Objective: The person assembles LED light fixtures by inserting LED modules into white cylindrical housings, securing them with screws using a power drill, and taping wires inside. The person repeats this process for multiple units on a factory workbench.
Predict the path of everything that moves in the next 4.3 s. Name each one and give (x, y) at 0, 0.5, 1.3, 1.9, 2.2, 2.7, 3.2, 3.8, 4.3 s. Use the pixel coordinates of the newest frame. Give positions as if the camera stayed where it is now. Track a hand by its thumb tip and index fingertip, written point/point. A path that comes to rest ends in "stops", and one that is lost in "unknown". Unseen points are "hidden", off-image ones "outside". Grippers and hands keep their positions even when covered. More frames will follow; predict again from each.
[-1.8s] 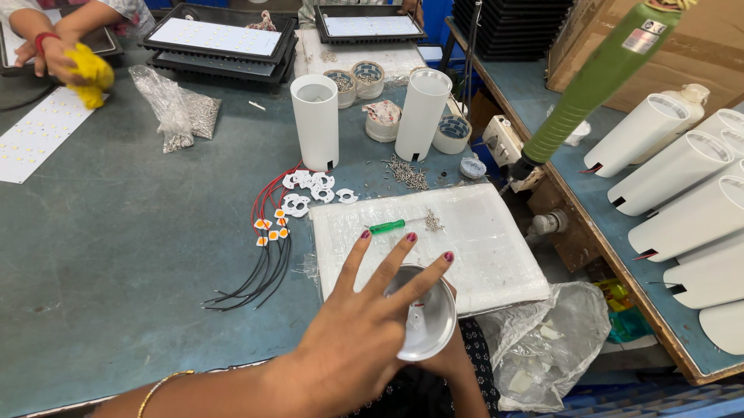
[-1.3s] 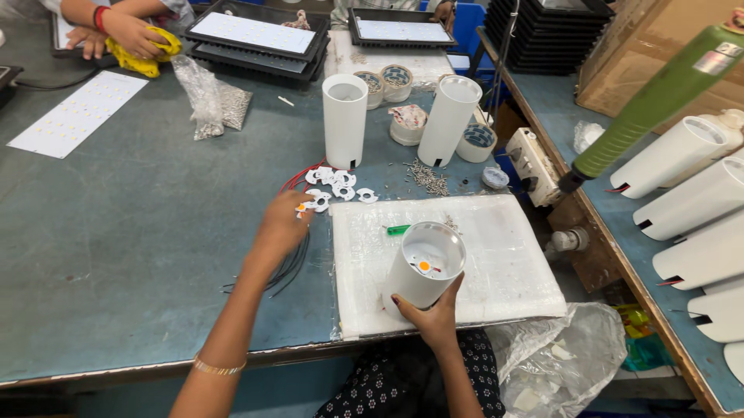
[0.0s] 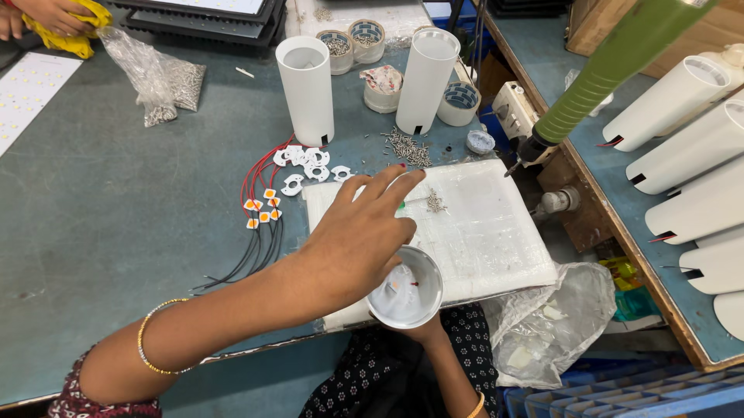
white cylindrical housing with LED: (405, 288) (412, 284) (417, 273) (418, 294) (421, 306) (428, 304) (433, 299) (427, 292) (425, 282)
white plastic LED holder ring: (396, 282) (418, 286) hidden hidden hidden hidden hidden hidden hidden
left hand: (394, 266)/(402, 238) (397, 284)/(412, 270) (412, 272)/(417, 256) (396, 298)/(418, 276) (405, 294)/(416, 277) (392, 294)/(411, 259) (390, 299)/(412, 255) (376, 291)/(403, 260) (378, 302)/(395, 258)
right hand: (376, 314)/(389, 275) (378, 312)/(391, 271) (379, 309)/(408, 252) (382, 322)/(410, 259) (391, 330)/(399, 273) (390, 324)/(393, 277) (390, 314)/(393, 276) (383, 307)/(384, 279) (392, 291)/(391, 273)

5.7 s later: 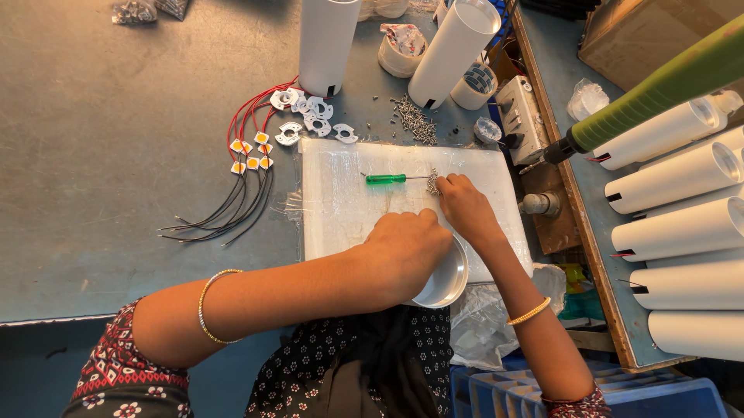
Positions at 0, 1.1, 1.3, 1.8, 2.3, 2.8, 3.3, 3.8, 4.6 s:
white cylindrical housing with LED: (439, 276) (453, 285) (453, 284) (458, 288) (456, 279) (445, 278) (445, 282) (454, 284) (459, 290)
green electric screwdriver: (651, 95) (651, 95) (651, 95) (651, 95) (673, 90) (716, 198) (650, 256) (651, 238) (653, 246)
left hand: (407, 276)/(423, 255) (439, 277)/(442, 262) (440, 276)/(446, 256) (444, 284)/(454, 256) (428, 276)/(437, 256) (421, 269)/(432, 254) (424, 275)/(434, 256) (439, 274)/(442, 258) (444, 281)/(450, 269)
right hand: (443, 197)/(442, 191) (448, 289)/(444, 266) (443, 286)/(436, 259) (442, 287)/(435, 261) outside/(729, 74) outside/(725, 134) outside/(609, 237) outside/(595, 233) outside/(586, 248)

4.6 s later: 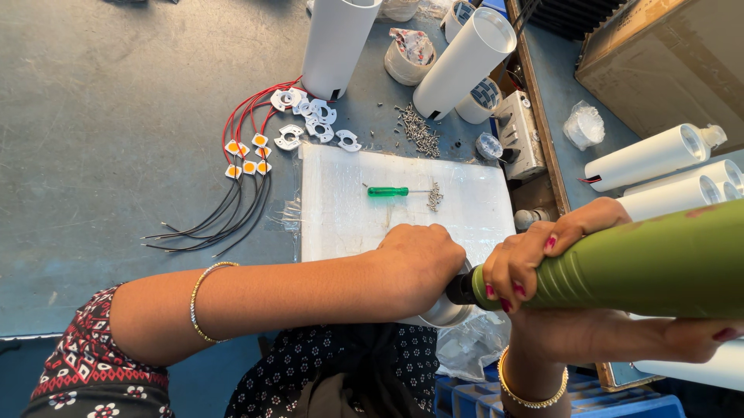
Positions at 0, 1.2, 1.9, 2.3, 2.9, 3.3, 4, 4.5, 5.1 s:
white cylindrical housing with LED: (442, 300) (386, 278) (346, 264) (346, 227) (350, 223) (350, 223) (367, 211) (367, 212) (377, 235)
white plastic LED holder ring: hidden (387, 280) (349, 258) (351, 221) (353, 218) (353, 218) (362, 213) (363, 216) (376, 239)
green electric screwdriver: (628, 267) (634, 222) (495, 141) (488, 142) (530, 154) (575, 195) (693, 218) (628, 168) (605, 174)
small metal screw: hidden (443, 266) (412, 199) (410, 198) (428, 214) (437, 258) (417, 279) (399, 241) (402, 239)
left hand: (429, 289)/(435, 278) (378, 267)/(387, 259) (347, 234)/(369, 243) (350, 193)/(375, 200) (419, 276)/(420, 256) (425, 264)/(423, 240) (399, 240)/(349, 205) (395, 248)/(345, 182) (387, 278)/(382, 191)
right hand: outside/(567, 264) outside/(611, 213) (498, 152)/(461, 141) (492, 155)/(455, 143) (544, 167)/(490, 152) (598, 215)/(519, 191) (734, 250)/(602, 219) (668, 200)/(543, 166) (629, 218)/(516, 185)

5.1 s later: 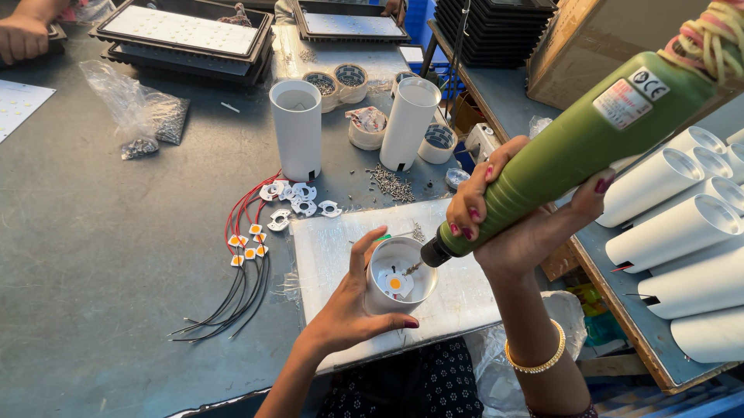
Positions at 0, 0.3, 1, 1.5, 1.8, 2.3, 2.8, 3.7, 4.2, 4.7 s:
green electric screwdriver: (570, 151) (562, 148) (549, 159) (539, 159) (536, 160) (536, 150) (566, 135) (544, 146) (518, 155) (524, 154)
left hand: (412, 319)/(383, 234) (401, 277)/(391, 259) (386, 294)/(384, 262) (386, 297)/(384, 264) (383, 293)/(383, 265) (387, 296)/(387, 260) (405, 274)/(409, 262) (404, 272)/(402, 267) (383, 274)/(387, 277) (385, 295)/(379, 267)
right hand: (619, 187)/(501, 190) (613, 188)/(497, 184) (594, 187)/(485, 183) (582, 183)/(479, 180) (575, 189)/(477, 179) (583, 169)/(481, 171) (622, 159)/(503, 168) (594, 168)/(489, 162) (562, 174)/(467, 178) (565, 182)/(470, 178)

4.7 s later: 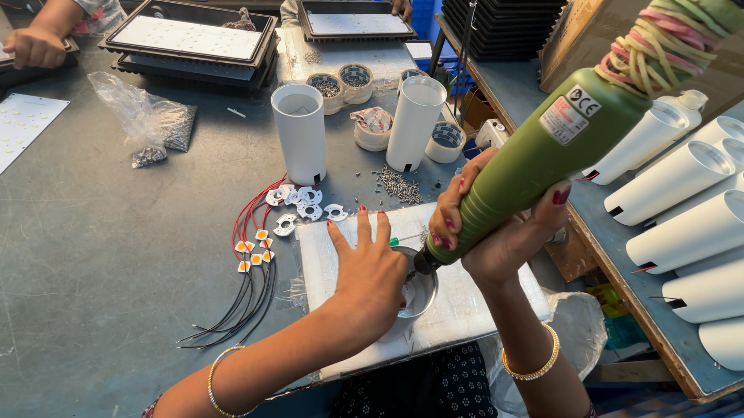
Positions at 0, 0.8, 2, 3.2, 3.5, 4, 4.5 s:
white cylindrical housing with LED: (405, 293) (409, 298) (409, 307) (428, 331) (432, 327) (433, 321) (427, 306)
white plastic LED holder ring: hidden hidden (400, 308) (418, 328) (420, 325) hidden hidden
green electric screwdriver: (535, 160) (516, 172) (563, 219) (623, 304) (622, 299) (627, 321) (601, 324)
left hand: (394, 304)/(386, 274) (397, 294)/(393, 273) (386, 301)/(403, 266) (405, 323)/(423, 285) (408, 314)/(425, 283) (415, 309)/(433, 278) (409, 294)/(426, 268)
right hand: (580, 191)/(477, 186) (542, 203)/(450, 200) (609, 272)/(477, 240) (709, 382)/(521, 298) (679, 377)/(507, 296) (566, 350)/(504, 327) (501, 348)/(479, 329)

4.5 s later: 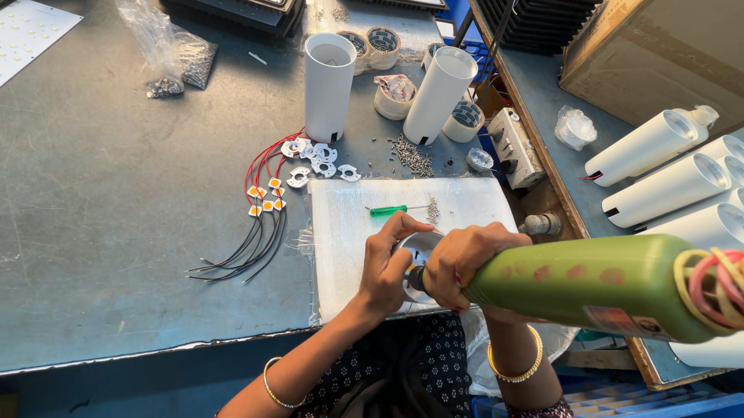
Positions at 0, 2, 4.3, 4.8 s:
white cylindrical housing with LED: (421, 267) (164, 143) hidden hidden
left hand: (406, 254)/(425, 234) (141, 133)/(123, 133) unknown
right hand: (490, 293)/(470, 281) (493, 202)/(484, 206) outside outside

